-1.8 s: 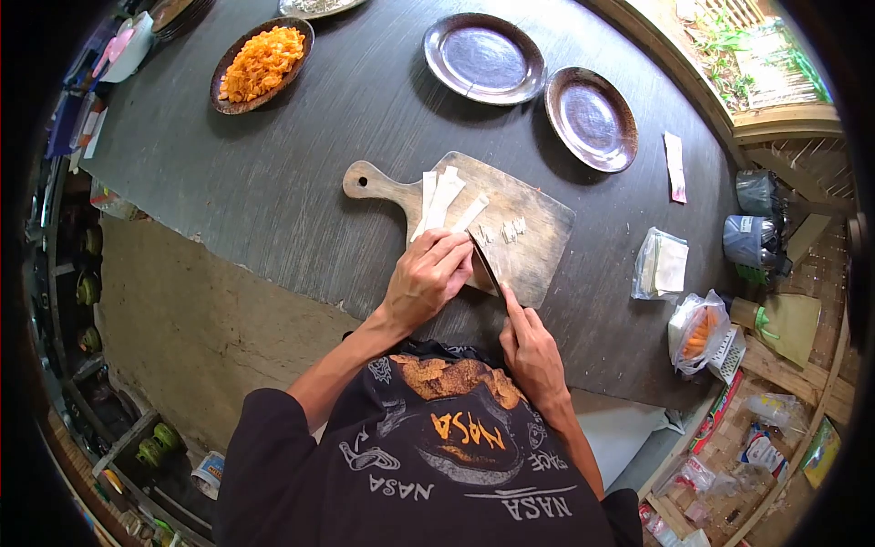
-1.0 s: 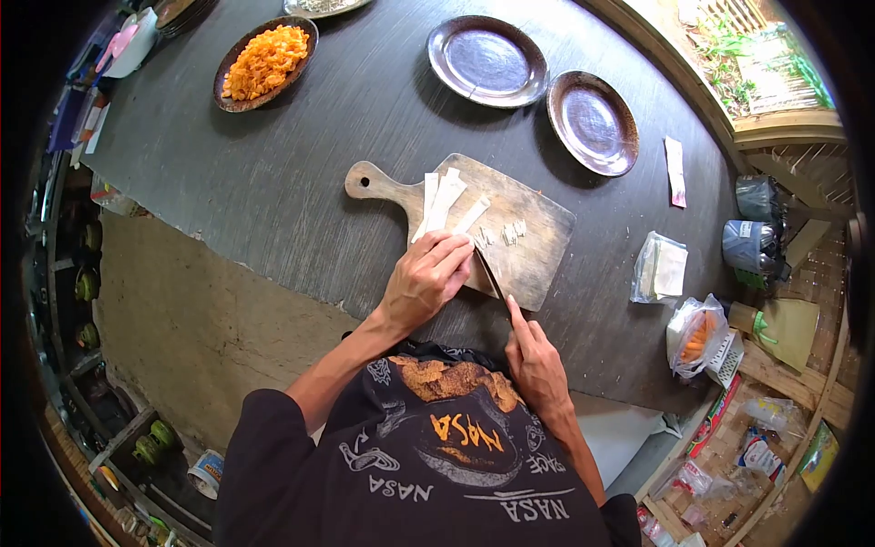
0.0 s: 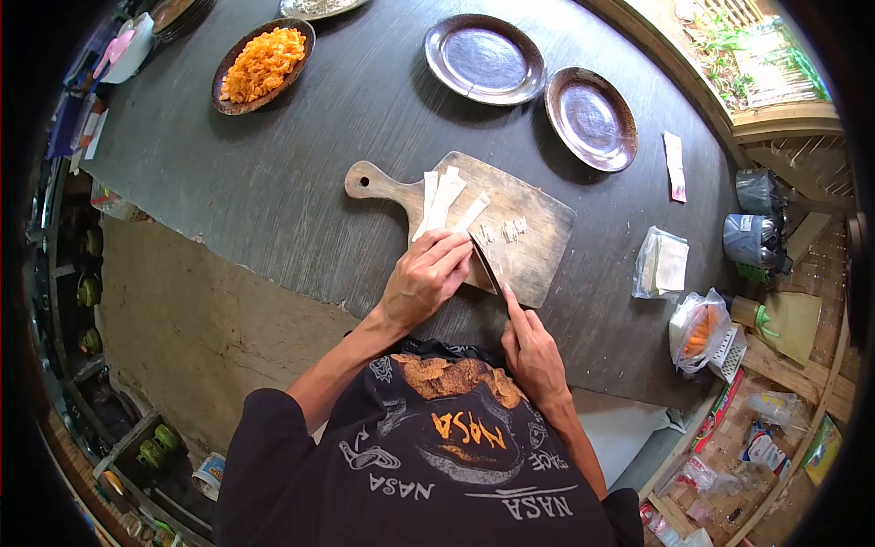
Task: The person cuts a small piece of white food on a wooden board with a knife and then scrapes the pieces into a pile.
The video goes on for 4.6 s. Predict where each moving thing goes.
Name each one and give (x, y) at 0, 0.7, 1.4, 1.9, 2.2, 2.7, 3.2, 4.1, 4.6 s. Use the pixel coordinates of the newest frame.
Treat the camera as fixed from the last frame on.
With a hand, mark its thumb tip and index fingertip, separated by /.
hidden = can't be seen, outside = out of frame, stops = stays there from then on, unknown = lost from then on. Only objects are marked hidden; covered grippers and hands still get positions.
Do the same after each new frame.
dark-bladed kitchen knife: (494, 279) (494, 278) (516, 272) (506, 276) (504, 275) (500, 274) (500, 273) (502, 281) (502, 280)
small white food piece, sliced into bits: (485, 234) (487, 234) (509, 230) stops
right hand: (508, 326)/(507, 283) (509, 327)/(512, 284) (523, 319)/(529, 278) (516, 323)/(521, 282) (514, 323)/(519, 281) (513, 322)/(515, 280) (514, 322)/(515, 278) (515, 331)/(518, 286) (513, 330)/(515, 285)

